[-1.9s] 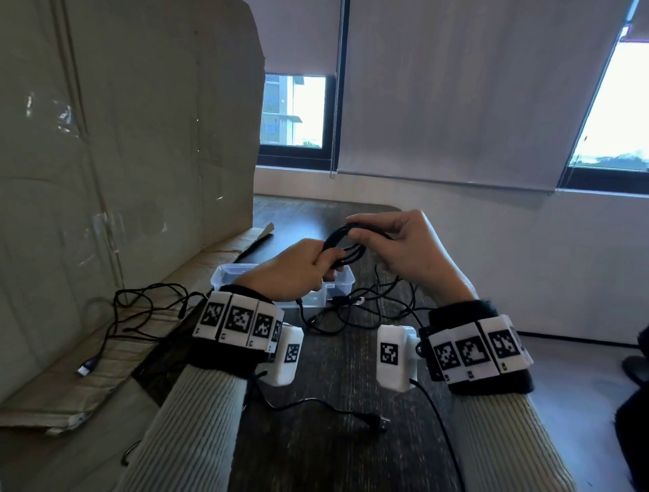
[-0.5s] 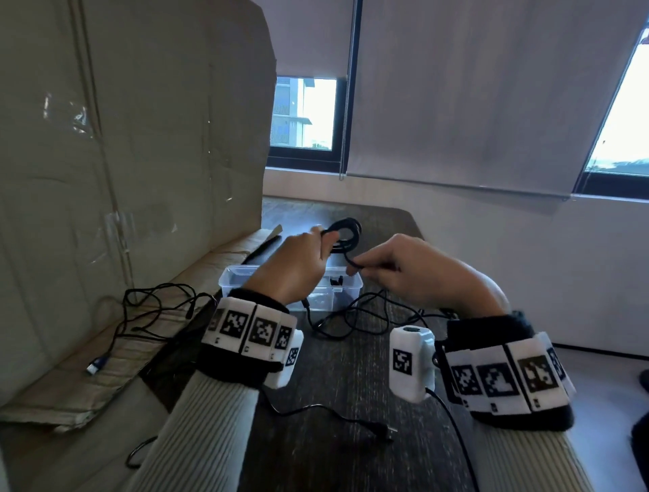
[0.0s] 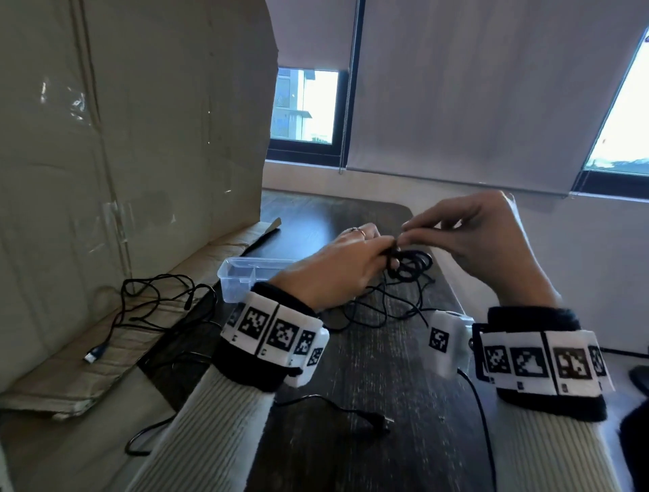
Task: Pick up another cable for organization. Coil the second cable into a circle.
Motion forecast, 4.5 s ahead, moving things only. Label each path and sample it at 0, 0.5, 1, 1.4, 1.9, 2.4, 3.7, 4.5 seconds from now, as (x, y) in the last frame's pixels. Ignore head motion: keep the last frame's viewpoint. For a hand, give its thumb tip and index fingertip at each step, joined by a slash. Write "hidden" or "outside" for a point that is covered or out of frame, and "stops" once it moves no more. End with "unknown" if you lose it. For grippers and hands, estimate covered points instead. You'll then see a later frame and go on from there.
black USB cable: (402, 262) (358, 200) (375, 248) (395, 240) (363, 217) (345, 195) (366, 207) (420, 249)
left hand: (388, 253)/(395, 252) (351, 207)/(356, 220) (352, 248)/(367, 242) (379, 242)/(387, 250) (349, 219)/(357, 232) (338, 205)/(348, 218) (349, 211)/(352, 233) (399, 237)/(406, 239)
right hand: (391, 236)/(399, 226) (379, 240)/(365, 216) (365, 228)/(349, 208) (397, 221)/(394, 212) (377, 222)/(374, 225) (368, 228)/(363, 220) (373, 233)/(364, 221) (414, 214)/(408, 201)

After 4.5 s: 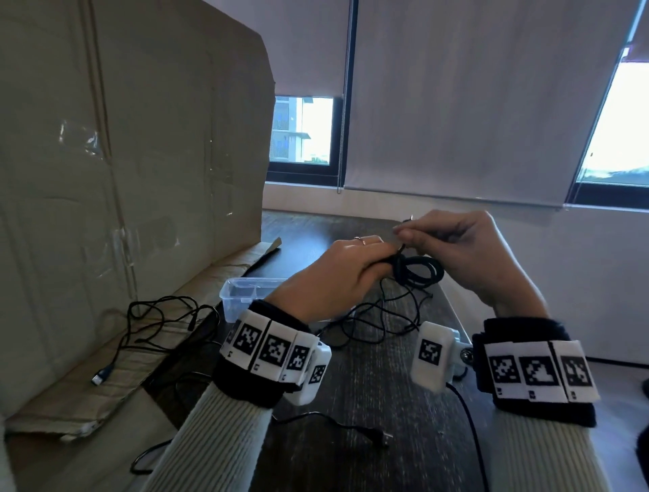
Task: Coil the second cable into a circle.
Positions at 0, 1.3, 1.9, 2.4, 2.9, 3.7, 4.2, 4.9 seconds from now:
black USB cable: (409, 268) (371, 238) (324, 261) (315, 285) (313, 310) (313, 315) (317, 308) (317, 308)
black USB cable: (381, 315) (381, 315) (381, 315) (381, 315) (381, 315) (381, 315) (350, 332) (341, 307)
left hand: (388, 257)/(395, 259) (293, 261)/(296, 255) (256, 279)/(260, 274) (249, 277)/(248, 272) (246, 276)/(248, 271) (246, 276)/(246, 271) (247, 275)/(247, 270) (343, 287)/(314, 256)
right hand: (401, 235)/(395, 224) (378, 232)/(374, 227) (333, 244)/(331, 237) (318, 272)/(323, 268) (310, 299)/(315, 289) (310, 302)/(315, 301) (386, 316)/(398, 297) (398, 197)/(409, 218)

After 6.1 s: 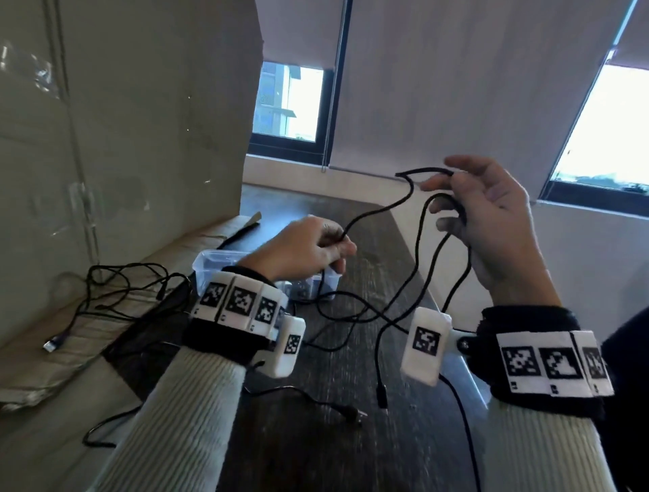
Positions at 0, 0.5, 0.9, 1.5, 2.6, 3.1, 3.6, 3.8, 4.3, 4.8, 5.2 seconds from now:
black USB cable: (406, 274) (362, 314) (364, 297) (400, 272) (450, 276) (419, 254) (409, 242) (419, 265) (423, 265) (339, 199) (303, 245)
left hand: (354, 246)/(349, 255) (322, 227)/(319, 231) (300, 196)/(301, 196) (376, 259)/(350, 197) (336, 241)/(339, 258) (264, 145)/(278, 158) (254, 151)/(266, 172) (291, 172)/(306, 196) (357, 211)/(350, 235) (299, 150)/(322, 174) (278, 151)/(307, 164)
right hand: (456, 174)/(445, 160) (420, 206)/(411, 191) (411, 256)/(406, 259) (416, 178)/(413, 176) (472, 173)/(463, 163) (399, 243)/(393, 231) (402, 268)/(388, 232) (405, 241)/(385, 218) (410, 205)/(406, 174) (355, 225)/(357, 222) (317, 272)/(321, 272)

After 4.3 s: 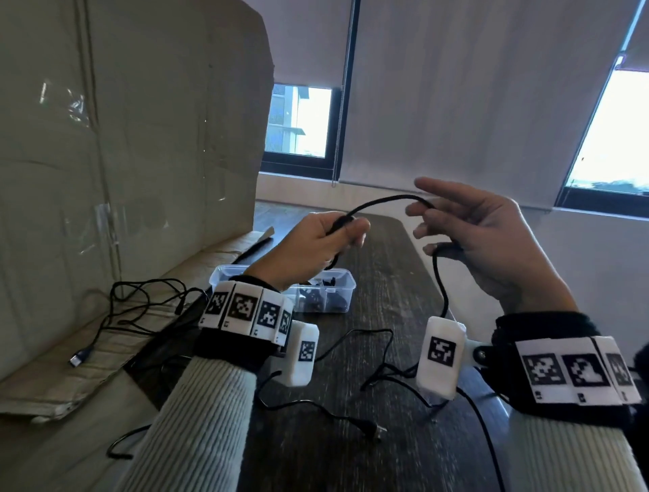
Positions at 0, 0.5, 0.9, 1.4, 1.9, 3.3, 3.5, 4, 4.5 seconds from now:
black USB cable: (436, 264) (352, 206) (324, 250) (347, 238) (348, 230) (317, 211) (292, 225) (365, 240) (366, 242)
left hand: (369, 220)/(363, 244) (311, 163)/(333, 185) (291, 165)/(319, 177) (350, 198)/(358, 231) (373, 244)/(371, 250) (299, 160)/(329, 180) (264, 153)/(292, 170) (367, 212)/(366, 243) (390, 242)/(377, 274)
right hand: (422, 213)/(416, 183) (367, 234)/(369, 231) (331, 281)/(335, 281) (362, 214)/(357, 197) (374, 216)/(381, 211) (342, 243)/(344, 268) (358, 258)/(359, 271) (397, 217)/(393, 209) (410, 211)/(415, 195)

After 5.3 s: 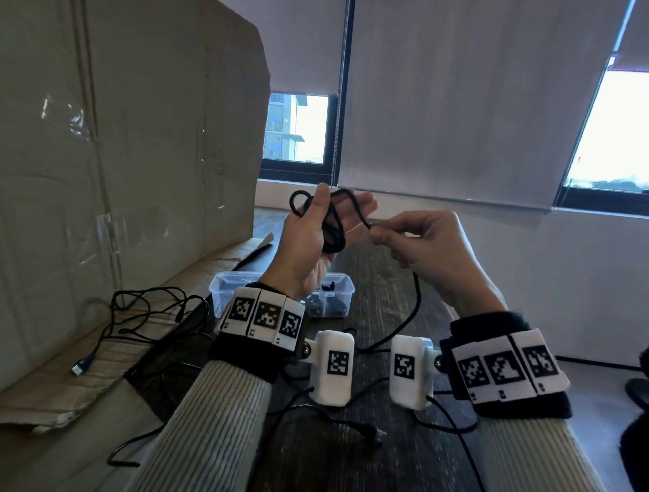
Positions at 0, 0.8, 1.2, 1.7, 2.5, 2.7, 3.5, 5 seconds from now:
black USB cable: (332, 223) (318, 228) (298, 221) (347, 250) (299, 232) (292, 227) (296, 254) (292, 246)
left hand: (322, 186)/(358, 196) (308, 194)/(329, 186) (274, 181)/(299, 182) (340, 199)/(367, 261) (295, 190)/(315, 205) (281, 182)/(302, 196) (297, 180)/(300, 222) (301, 186)/(301, 205)
right hand: (371, 232)/(371, 230) (351, 257)/(343, 248) (352, 260)/(347, 277) (354, 228)/(347, 232) (353, 242)/(341, 250) (327, 257)/(315, 266) (334, 256)/(319, 260) (360, 262)/(347, 277)

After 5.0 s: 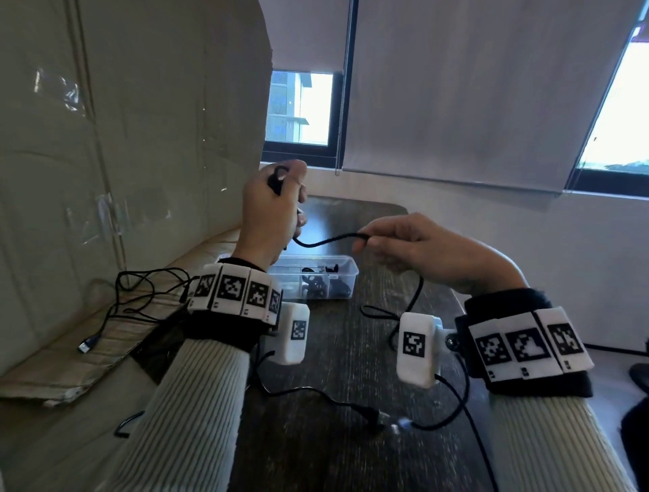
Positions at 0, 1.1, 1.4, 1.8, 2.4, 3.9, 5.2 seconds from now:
black USB cable: (294, 225) (326, 215) (283, 193) (263, 184) (334, 226) (267, 216) (320, 200)
left hand: (303, 163)/(303, 183) (352, 192)/(365, 193) (267, 145)/(294, 141) (277, 159)/(280, 168) (358, 235)/(353, 238) (234, 152)/(259, 179) (316, 156)/(336, 153)
right hand: (363, 241)/(351, 257) (381, 208)/(371, 210) (338, 244)/(333, 263) (352, 279)/(345, 297) (376, 205)/(369, 220) (388, 225)/(371, 238) (370, 214)/(368, 207)

